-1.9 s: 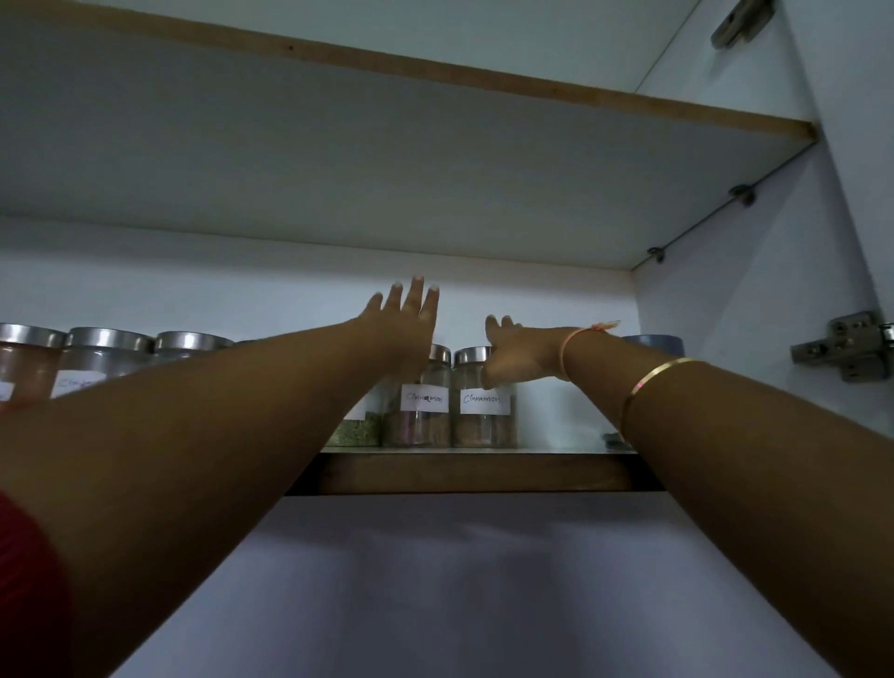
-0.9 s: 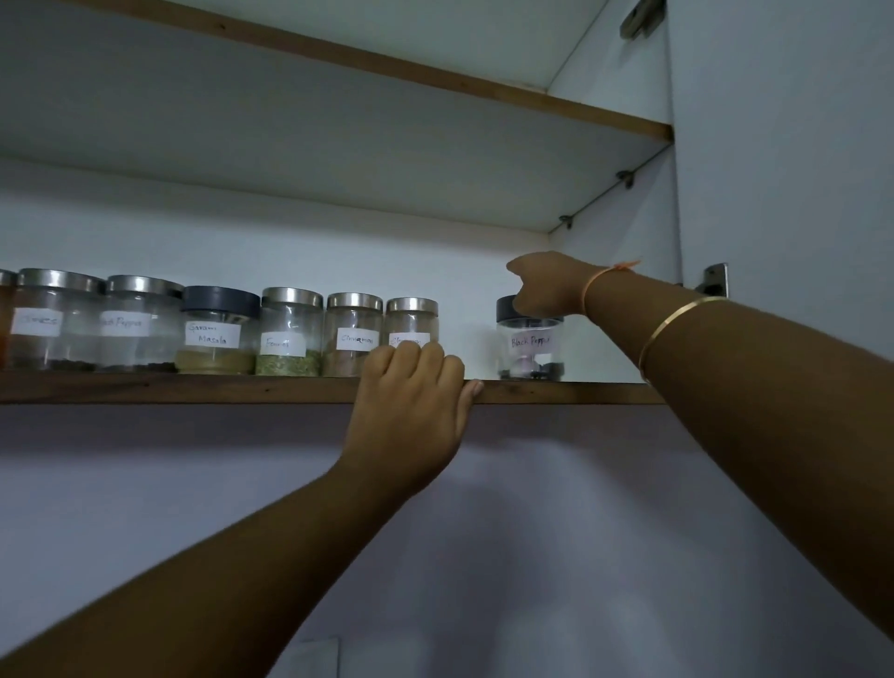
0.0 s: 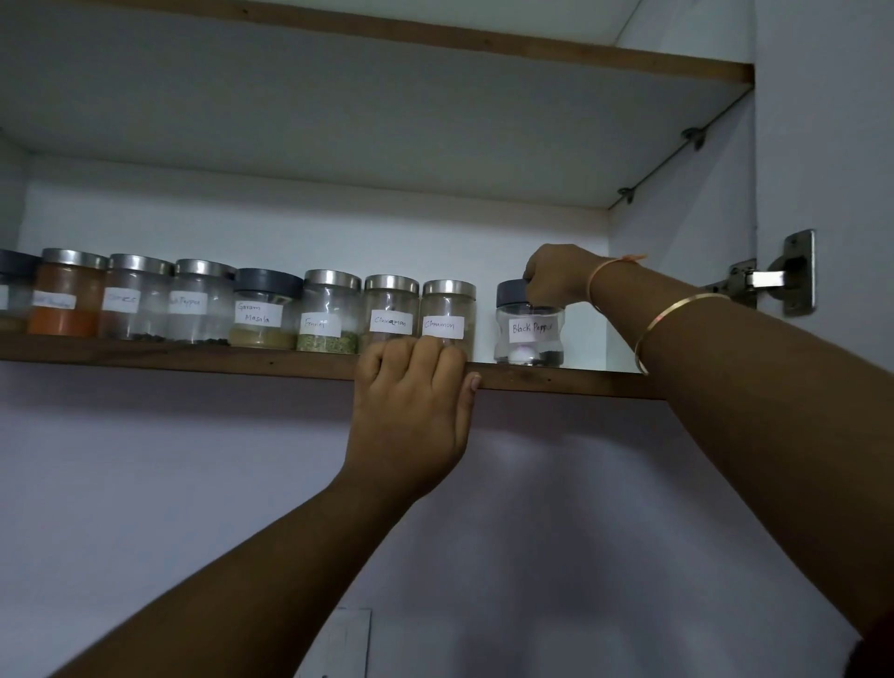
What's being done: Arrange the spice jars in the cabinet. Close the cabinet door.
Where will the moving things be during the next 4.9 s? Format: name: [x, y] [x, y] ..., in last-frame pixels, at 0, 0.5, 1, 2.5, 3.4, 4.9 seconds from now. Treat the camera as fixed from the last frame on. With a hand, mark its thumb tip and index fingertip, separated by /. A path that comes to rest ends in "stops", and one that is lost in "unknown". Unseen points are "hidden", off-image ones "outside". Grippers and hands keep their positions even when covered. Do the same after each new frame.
black pepper jar with dark lid: [529, 324] [505, 328] [504, 328] [493, 326] [502, 329] [502, 329]
left hand: [464, 366]/[446, 363] [463, 366]/[444, 363] [463, 367]/[446, 362] [423, 393]/[430, 327] [747, 380]/[657, 124] unknown
right hand: [533, 292]/[531, 293] [513, 311]/[513, 312] [510, 307]/[512, 311] [436, 337]/[444, 301] outside/[873, 84] unknown

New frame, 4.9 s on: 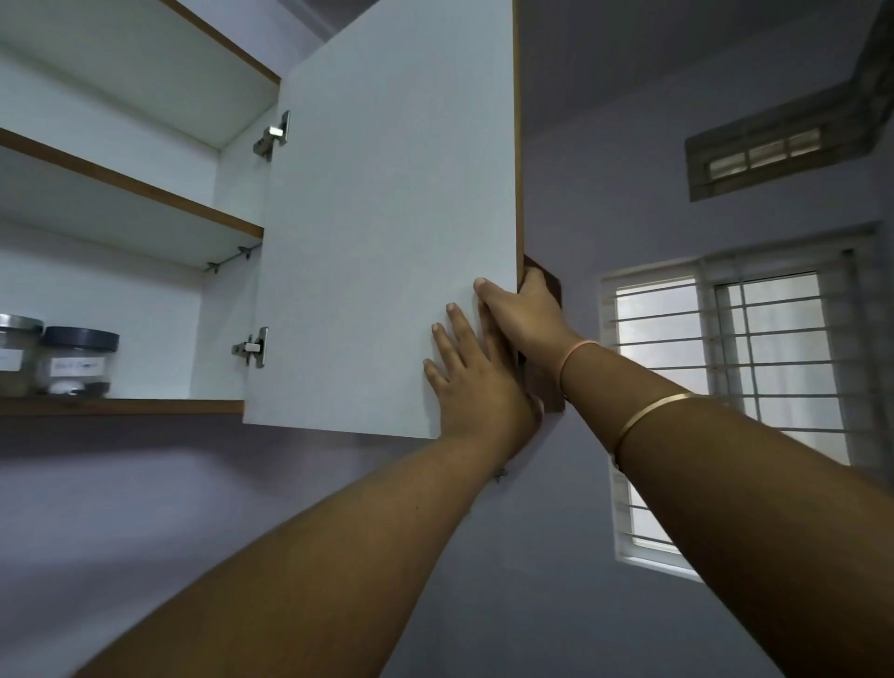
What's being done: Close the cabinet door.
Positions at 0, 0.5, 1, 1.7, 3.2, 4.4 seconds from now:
brown wooden cabinet door: [391, 224] [381, 209] [319, 177] [116, 102] [67, 219] outside
left hand: [538, 379]/[478, 300] [508, 379]/[449, 286] [380, 372]/[316, 244] outside outside outside
right hand: [479, 278]/[501, 271] [439, 266]/[440, 252] [306, 229]/[308, 205] outside/[29, 123] outside outside

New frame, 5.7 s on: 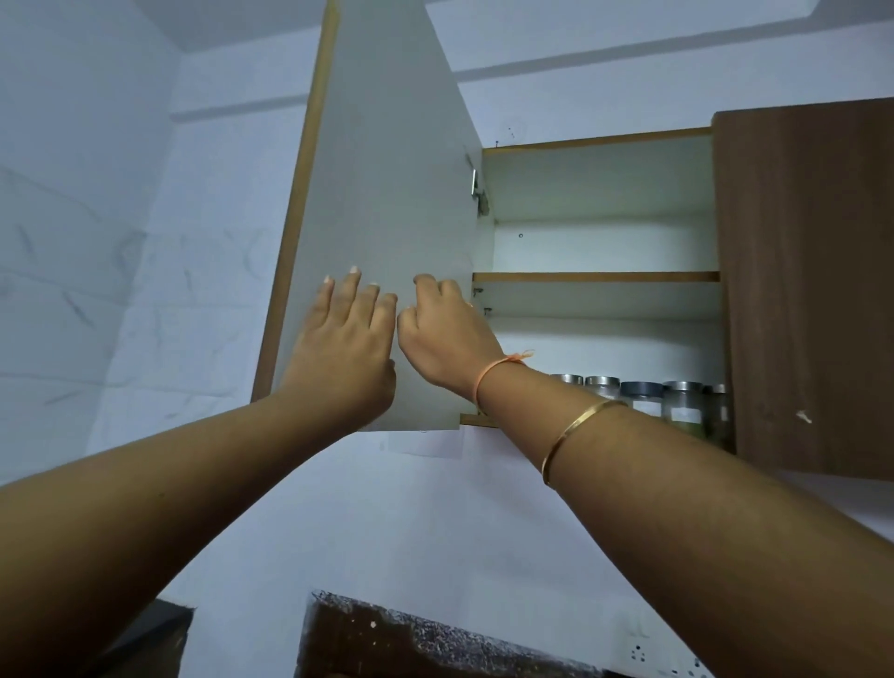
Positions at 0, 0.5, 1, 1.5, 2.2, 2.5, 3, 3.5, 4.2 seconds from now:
brown wooden cabinet door: [384, 217] [379, 213] [342, 207] [331, 215] [435, 228] [499, 244] [580, 282] [589, 318] [596, 334]
left hand: [395, 349]/[390, 280] [335, 338]/[308, 234] [326, 329]/[273, 262] [331, 336]/[328, 316] [519, 376]/[476, 296] [628, 381]/[558, 305] [741, 403]/[668, 332] [753, 411]/[700, 356] [723, 438]/[703, 387]
right hand: [409, 307]/[415, 288] [367, 277]/[384, 268] [265, 262]/[345, 260] [290, 293]/[334, 268] [461, 303]/[462, 293] [566, 311]/[584, 316] [684, 343]/[694, 346] [716, 365]/[716, 373] [712, 378]/[743, 397]

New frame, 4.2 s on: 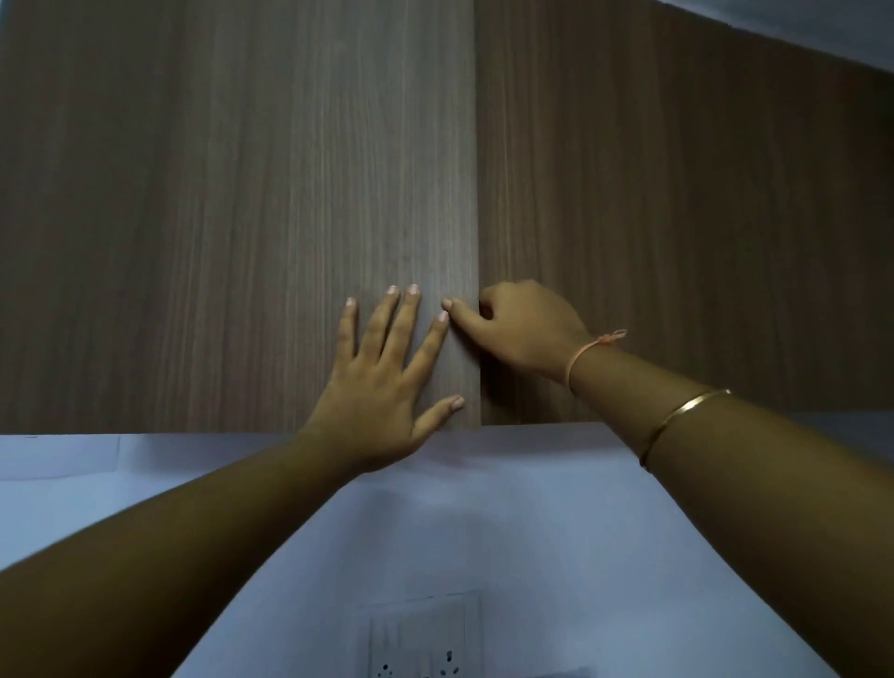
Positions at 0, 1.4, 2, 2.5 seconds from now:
brown wooden cabinet door: [244, 210] [267, 239] [276, 243] [276, 243]
left hand: [457, 391]/[435, 315] [418, 354]/[402, 322] [455, 319]/[436, 263] [455, 320]/[436, 264]
right hand: [446, 298]/[485, 327] [450, 340]/[444, 317] [470, 315]/[486, 260] [470, 316]/[485, 262]

